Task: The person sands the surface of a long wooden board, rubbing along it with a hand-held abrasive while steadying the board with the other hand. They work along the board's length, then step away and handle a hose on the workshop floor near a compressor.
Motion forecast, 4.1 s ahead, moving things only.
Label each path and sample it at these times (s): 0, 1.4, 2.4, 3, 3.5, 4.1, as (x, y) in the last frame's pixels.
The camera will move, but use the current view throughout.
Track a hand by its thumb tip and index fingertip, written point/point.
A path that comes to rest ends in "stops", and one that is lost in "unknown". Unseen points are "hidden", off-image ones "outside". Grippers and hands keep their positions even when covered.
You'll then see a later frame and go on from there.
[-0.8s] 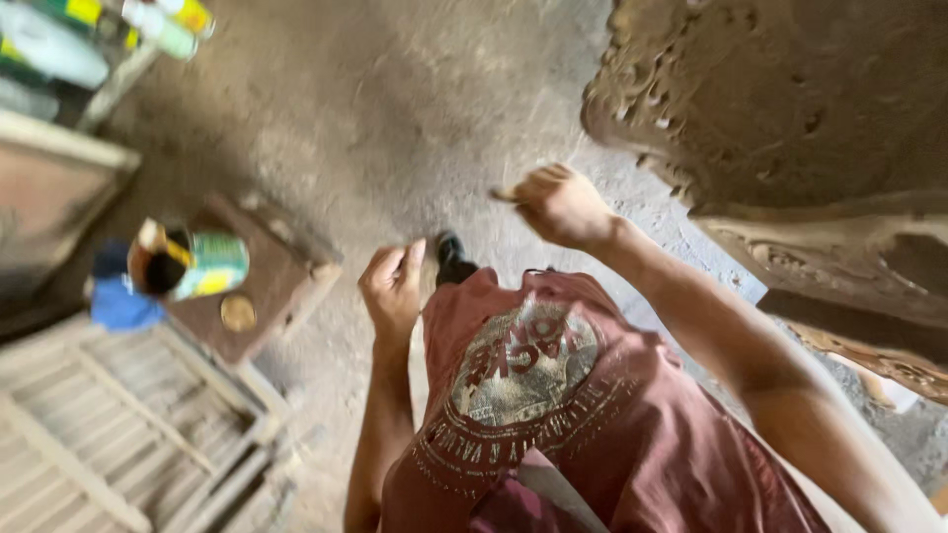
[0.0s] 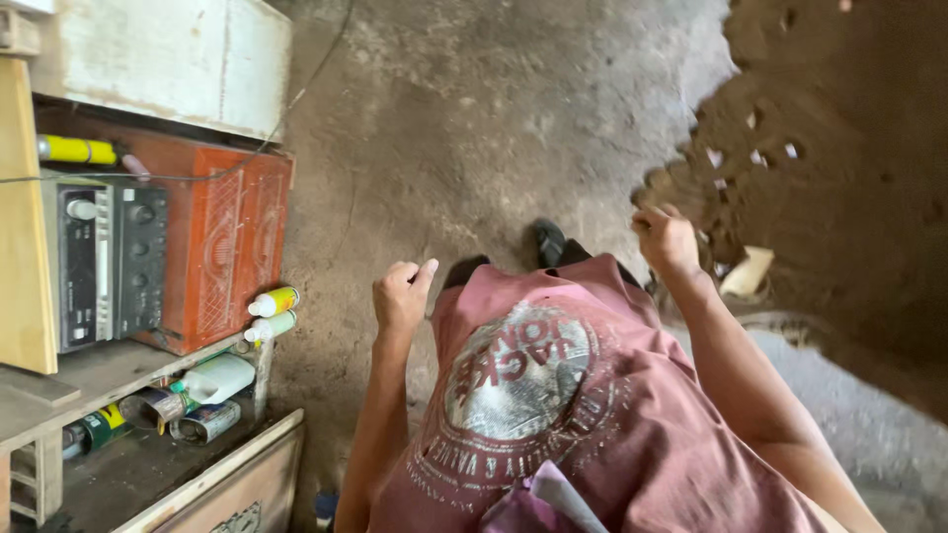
long reddish air hose: hidden hidden outside outside (607, 59) (627, 54)
tan sandpaper piece: (748, 272) (748, 272) (748, 272) (748, 272) (712, 280) (692, 220)
left hand: (432, 258)/(423, 257) outside outside outside (682, 269)/(716, 277) (665, 226)/(679, 222)

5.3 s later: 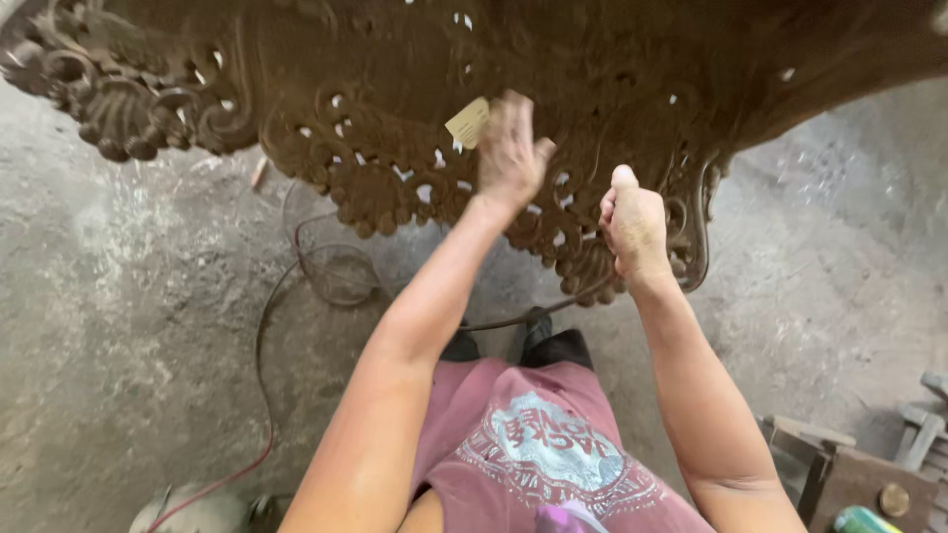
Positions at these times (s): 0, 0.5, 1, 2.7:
long reddish air hose: (333, 289) (510, 211) (471, 141) hidden
left hand: (556, 142)/(530, 104) (504, 222)/(492, 215) (455, 161)/(452, 160) (203, 396)/(193, 400)
right hand: (628, 168)/(617, 209) outside outside unknown

